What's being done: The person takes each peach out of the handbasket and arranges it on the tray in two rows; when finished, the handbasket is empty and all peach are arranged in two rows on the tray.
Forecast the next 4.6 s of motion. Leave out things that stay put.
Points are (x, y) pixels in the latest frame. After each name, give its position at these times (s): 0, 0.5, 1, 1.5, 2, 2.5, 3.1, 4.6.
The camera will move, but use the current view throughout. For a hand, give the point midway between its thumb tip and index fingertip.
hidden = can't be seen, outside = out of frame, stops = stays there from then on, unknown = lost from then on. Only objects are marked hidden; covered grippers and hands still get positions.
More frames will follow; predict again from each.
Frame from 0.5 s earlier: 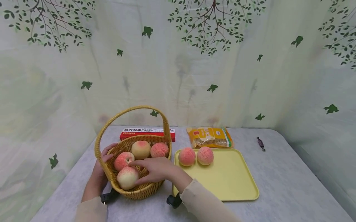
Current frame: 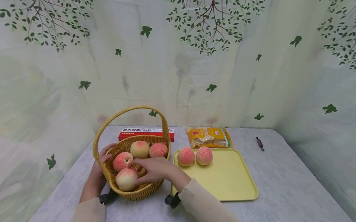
pale yellow-pink peach: (127, 179) (128, 180) (129, 179) (131, 179) (132, 177) (132, 175) (135, 172) (159, 161)
right hand: (126, 176) (125, 176) (123, 176) (126, 177) (127, 175) (124, 174) (128, 172) (153, 159)

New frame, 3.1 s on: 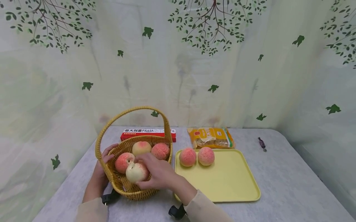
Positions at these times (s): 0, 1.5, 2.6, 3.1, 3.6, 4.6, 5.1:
pale yellow-pink peach: (137, 172) (161, 161) (175, 152) (181, 149) (185, 150) (193, 149) (197, 148)
right hand: (130, 172) (155, 160) (168, 149) (173, 147) (177, 146) (185, 145) (189, 144)

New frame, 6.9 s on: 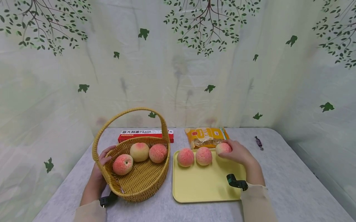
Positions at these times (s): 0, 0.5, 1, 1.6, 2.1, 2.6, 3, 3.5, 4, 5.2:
right hand: (215, 149) (216, 153) (215, 153) (214, 151) (216, 152) (214, 150) (210, 142) (196, 137) (174, 142) (153, 149)

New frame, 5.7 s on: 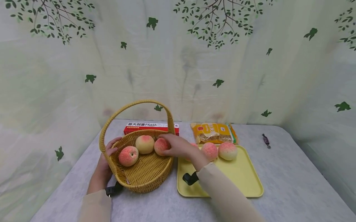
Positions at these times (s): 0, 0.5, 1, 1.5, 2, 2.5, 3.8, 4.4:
pink peach: (163, 147) (160, 153) (160, 153) (159, 152) (158, 150) (160, 147) (174, 148) (183, 161)
right hand: (154, 144) (153, 150) (152, 151) (151, 151) (150, 148) (153, 144) (168, 147) (176, 159)

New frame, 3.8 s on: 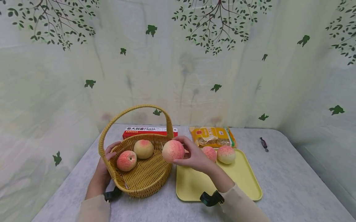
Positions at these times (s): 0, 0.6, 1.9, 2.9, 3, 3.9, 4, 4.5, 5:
pink peach: (173, 152) (182, 166) (186, 181) (189, 183) stops
right hand: (167, 151) (175, 163) (176, 180) (179, 182) (179, 182) (179, 182) (179, 180) (177, 172) (165, 159)

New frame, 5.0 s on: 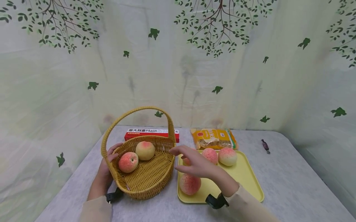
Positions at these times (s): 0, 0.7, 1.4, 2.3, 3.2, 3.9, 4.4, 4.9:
right hand: (166, 159) (152, 148) (146, 147) (142, 147) (141, 149) (144, 150) (142, 149) (140, 152)

